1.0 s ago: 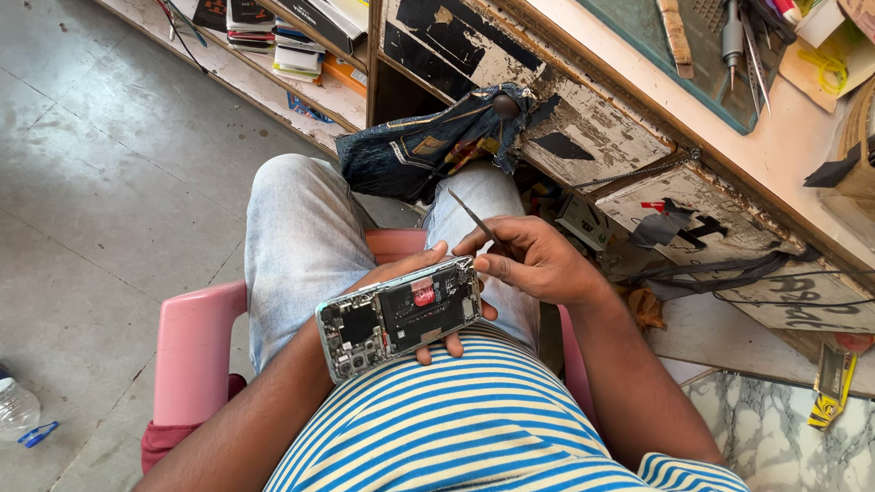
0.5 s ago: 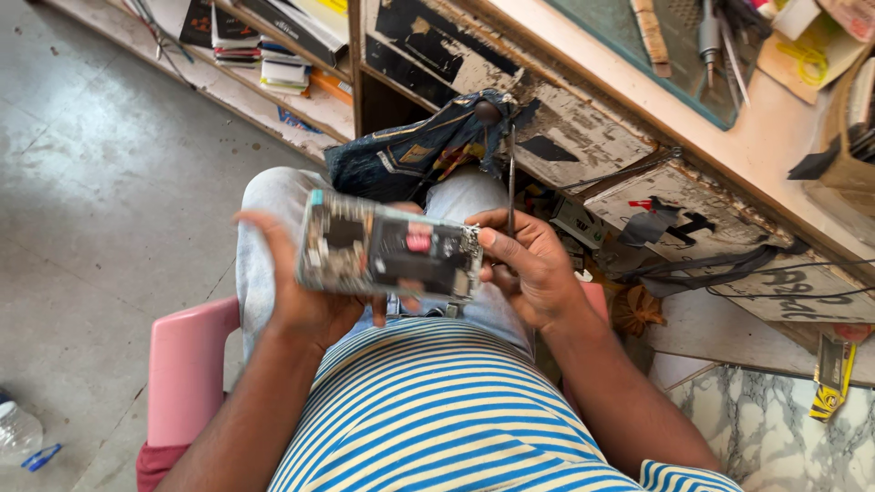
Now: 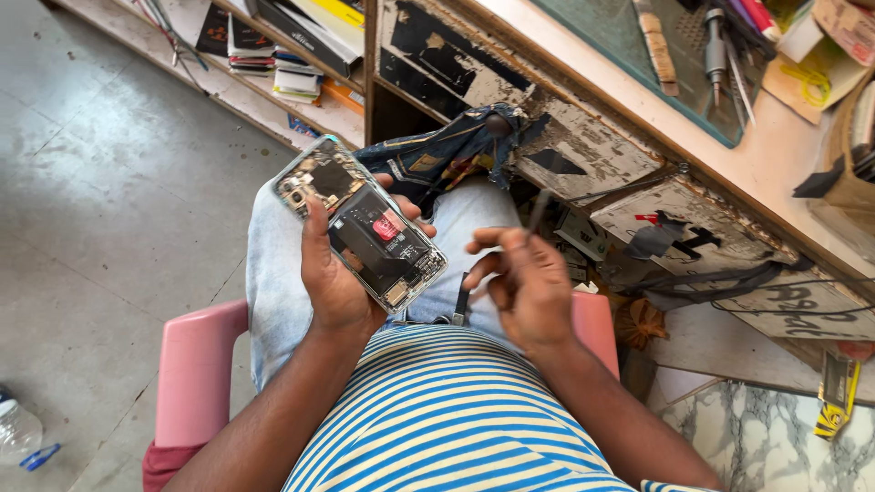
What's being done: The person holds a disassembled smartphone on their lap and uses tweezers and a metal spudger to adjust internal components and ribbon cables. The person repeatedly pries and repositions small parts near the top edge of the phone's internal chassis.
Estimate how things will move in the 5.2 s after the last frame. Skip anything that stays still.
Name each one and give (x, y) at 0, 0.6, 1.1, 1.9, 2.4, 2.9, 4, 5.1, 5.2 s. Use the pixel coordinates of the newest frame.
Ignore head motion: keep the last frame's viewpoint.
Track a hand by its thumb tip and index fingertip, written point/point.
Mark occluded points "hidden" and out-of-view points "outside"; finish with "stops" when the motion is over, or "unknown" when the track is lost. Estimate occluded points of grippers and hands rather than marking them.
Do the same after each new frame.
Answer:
opened smartphone: (360, 224) (360, 238) (367, 244) (374, 247) (363, 245) (362, 245) (349, 242) (317, 259) (320, 257)
thin metal spudger: (533, 225) (549, 268) (546, 272) (518, 254) (526, 266) (526, 268) (524, 350) (515, 387) (523, 361)
left hand: (303, 200)/(384, 179) (306, 216)/(387, 196) (312, 217)/(394, 201) (339, 218)/(409, 213) (327, 213)/(395, 209) (338, 215)/(393, 207) (319, 231)/(378, 211) (326, 280)/(335, 243) (333, 279)/(343, 243)
right hand: (516, 237)/(483, 241) (483, 279)/(491, 270) (477, 288)/(484, 280) (475, 285)/(474, 282) (466, 285)/(475, 279) (468, 286)/(477, 279) (443, 336)/(445, 326) (434, 353)/(443, 344) (440, 341)/(451, 332)

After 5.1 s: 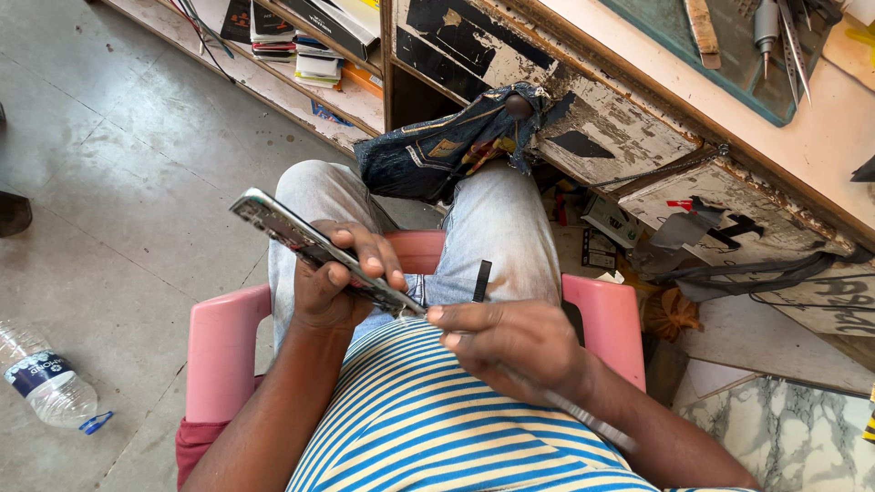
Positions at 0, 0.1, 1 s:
thin metal spudger: (533, 385) (541, 359) (535, 368)

